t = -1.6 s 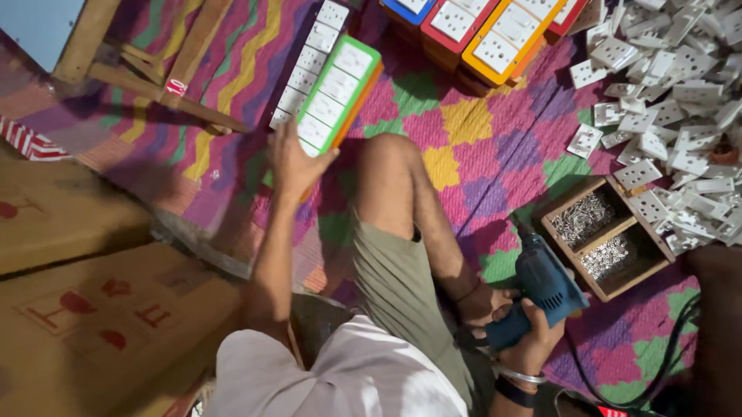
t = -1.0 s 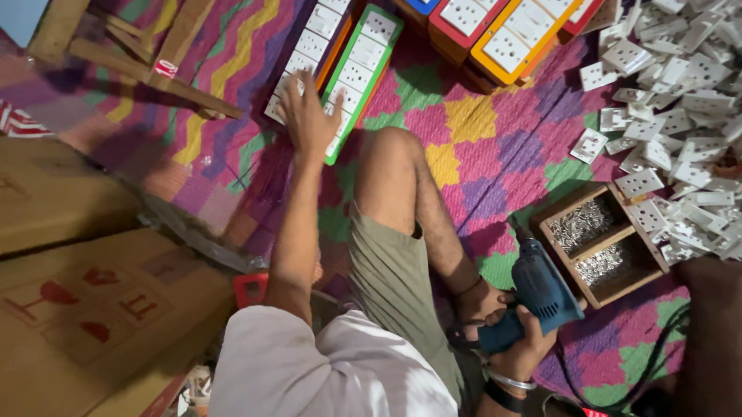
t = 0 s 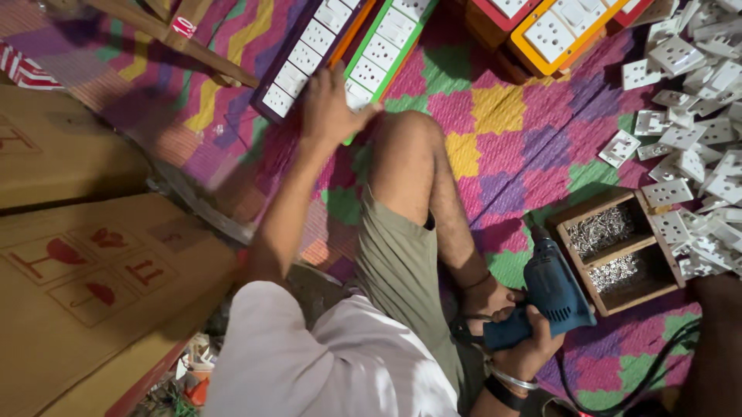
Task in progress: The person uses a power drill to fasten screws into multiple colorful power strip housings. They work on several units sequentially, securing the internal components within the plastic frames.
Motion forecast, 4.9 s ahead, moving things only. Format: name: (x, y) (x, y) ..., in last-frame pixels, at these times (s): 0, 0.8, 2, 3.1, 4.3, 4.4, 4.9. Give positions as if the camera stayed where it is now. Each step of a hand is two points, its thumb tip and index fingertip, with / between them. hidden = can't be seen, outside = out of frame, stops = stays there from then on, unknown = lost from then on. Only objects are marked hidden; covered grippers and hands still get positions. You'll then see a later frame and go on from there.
blue power drill: (552, 290) (558, 294) (477, 313) (532, 272) (546, 273) (552, 274) (641, 292)
green power strip: (386, 46) (371, 66) (384, 65) stops
yellow power strip: hidden hidden outside (526, 144) (555, 131) (562, 129) (596, 121)
left hand: (374, 109)/(334, 64) (356, 129)/(329, 73) outside (505, 159)/(541, 125) (547, 158)/(571, 108) (552, 156)/(580, 104) (595, 137)/(624, 101)
right hand: (532, 310)/(528, 291) (539, 311)/(545, 289) outside outside outside (707, 258)/(724, 248) (598, 306)/(617, 288)

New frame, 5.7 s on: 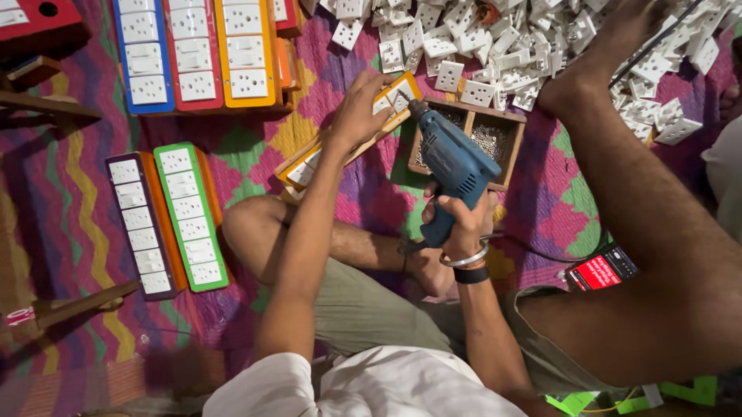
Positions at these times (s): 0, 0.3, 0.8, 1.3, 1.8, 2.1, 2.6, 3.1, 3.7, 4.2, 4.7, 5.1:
blue power drill: (454, 160) (455, 160) (456, 161) (453, 164) (441, 172) (440, 173) (438, 185) (433, 184) (433, 184) (434, 194) (425, 195) (424, 196)
left hand: (391, 112)/(390, 80) (391, 111)/(389, 79) (391, 112)/(392, 81) (389, 115)/(390, 86) (387, 113)/(380, 97) (385, 117)/(379, 98) (377, 129)/(378, 103) (374, 128)/(370, 112) (373, 129)/(371, 114) (369, 144)/(369, 118) (361, 140)/(359, 126) (359, 143)/(357, 127)
right hand: (444, 201)/(444, 169) (447, 200)/(444, 169) (449, 201)/(443, 174) (442, 203)/(441, 175) (434, 211)/(434, 181) (432, 211)/(434, 180) (431, 224)/(432, 191) (428, 224)/(429, 190) (426, 222)/(427, 195) (425, 231)/(428, 201) (421, 237)/(423, 205) (421, 237)/(422, 205)

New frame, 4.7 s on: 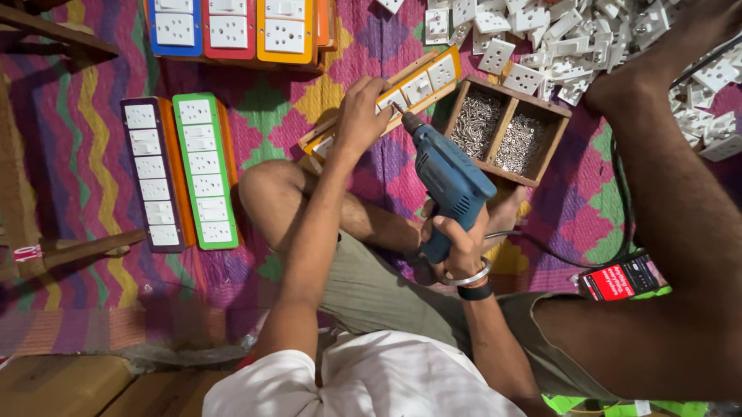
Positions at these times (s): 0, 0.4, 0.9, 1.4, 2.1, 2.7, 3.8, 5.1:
blue power drill: (450, 175) (449, 176) (446, 175) (445, 183) (427, 186) (415, 196) (408, 196) (391, 204)
left hand: (388, 106)/(387, 90) (385, 109)/(385, 92) (383, 110)/(384, 94) (373, 131)/(376, 99) (369, 132)/(367, 111) (354, 143)/(354, 120) (356, 143)/(352, 125) (341, 151)/(339, 133)
right hand: (440, 219)/(446, 186) (440, 219)/(445, 185) (436, 217)/(436, 191) (435, 225)/(432, 198) (419, 229)/(421, 205) (410, 238)/(412, 209) (403, 237)/(411, 205) (391, 246)/(408, 190)

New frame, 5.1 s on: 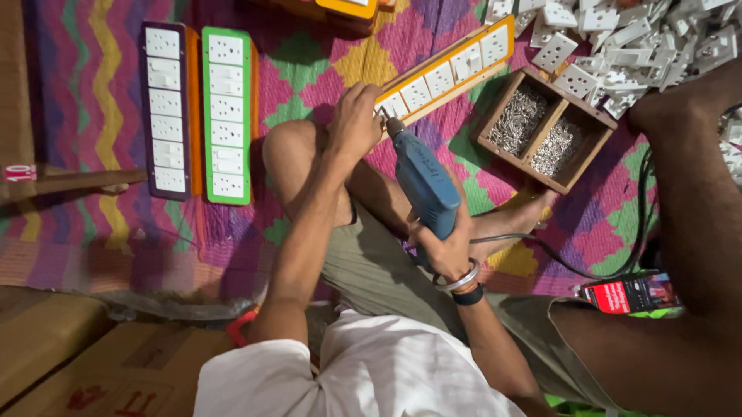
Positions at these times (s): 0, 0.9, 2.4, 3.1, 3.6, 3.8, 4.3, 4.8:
blue power drill: (425, 183) (413, 192) (492, 188) (550, 118) (548, 115) (546, 114) (543, 111) (527, 121)
yellow power strip: (425, 86) (429, 92) (415, 73) (409, 59) (409, 56) (408, 54) stops
left hand: (375, 115)/(378, 95) (358, 124)/(360, 112) (349, 115)/(331, 90) (473, 29)/(474, 5) (471, 24)/(474, 3) (471, 23)/(474, 3) (470, 24)/outside (450, 33)/(454, 8)
right hand: (418, 227)/(446, 171) (409, 234)/(434, 176) (471, 215)/(493, 179) (531, 153)/(528, 121) (531, 152)/(523, 121) (529, 151)/(521, 121) (524, 146)/(515, 125) (510, 161)/(508, 127)

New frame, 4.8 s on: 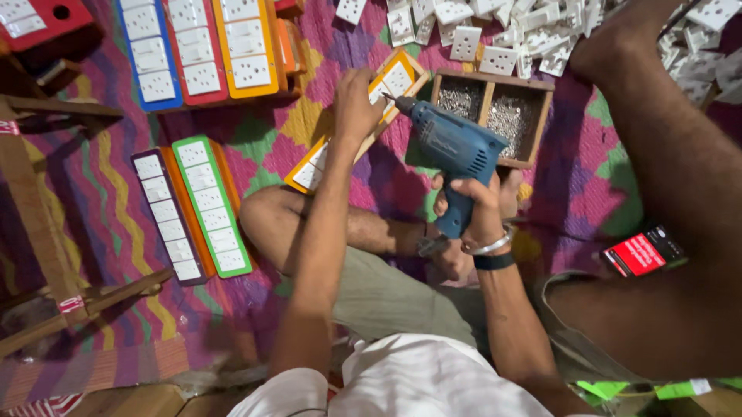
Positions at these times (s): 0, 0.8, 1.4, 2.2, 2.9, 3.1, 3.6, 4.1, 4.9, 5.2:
blue power drill: (459, 146) (456, 146) (448, 153) (442, 159) (431, 168) (431, 169) (428, 166) (419, 183) stops
left hand: (380, 97)/(375, 78) (382, 104)/(378, 82) (377, 110)/(370, 93) (368, 124)/(362, 97) (357, 127)/(351, 112) (357, 129)/(350, 114) (357, 132)/(349, 113) (352, 148)/(341, 133) stops
right hand: (459, 185)/(448, 156) (453, 183)/(446, 158) (449, 192)/(440, 164) (439, 197)/(431, 172) (434, 207)/(422, 181) (435, 208)/(423, 182) (431, 206)/(420, 183) (424, 226)/(414, 191) stops

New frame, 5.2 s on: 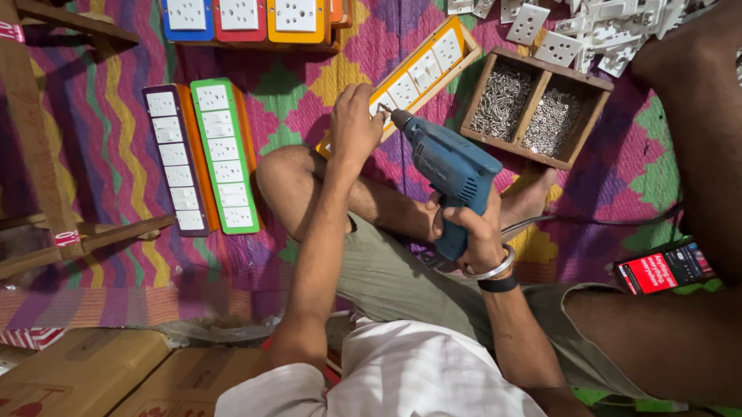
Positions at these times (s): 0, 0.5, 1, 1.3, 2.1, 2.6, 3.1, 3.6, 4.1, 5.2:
blue power drill: (453, 164) (451, 163) (438, 181) (434, 179) (430, 178) (424, 187) (415, 186) (410, 194) (405, 191) (501, 198)
left hand: (380, 113)/(373, 93) (379, 114)/(371, 94) (366, 132)/(361, 104) (366, 131)/(359, 111) (366, 134)/(356, 113) (361, 142)/(349, 120) (357, 144)/(349, 119) (350, 148)/(342, 125) (345, 145)/(343, 129) (317, 137)/(322, 133)
right hand: (451, 213)/(442, 172) (449, 210)/(442, 177) (438, 229)/(429, 189) (433, 227)/(429, 184) (429, 219)/(430, 183) (427, 232)/(423, 190) (413, 229)/(419, 192) (411, 239)/(417, 196) (408, 234)/(416, 195) (492, 239)/(493, 199)

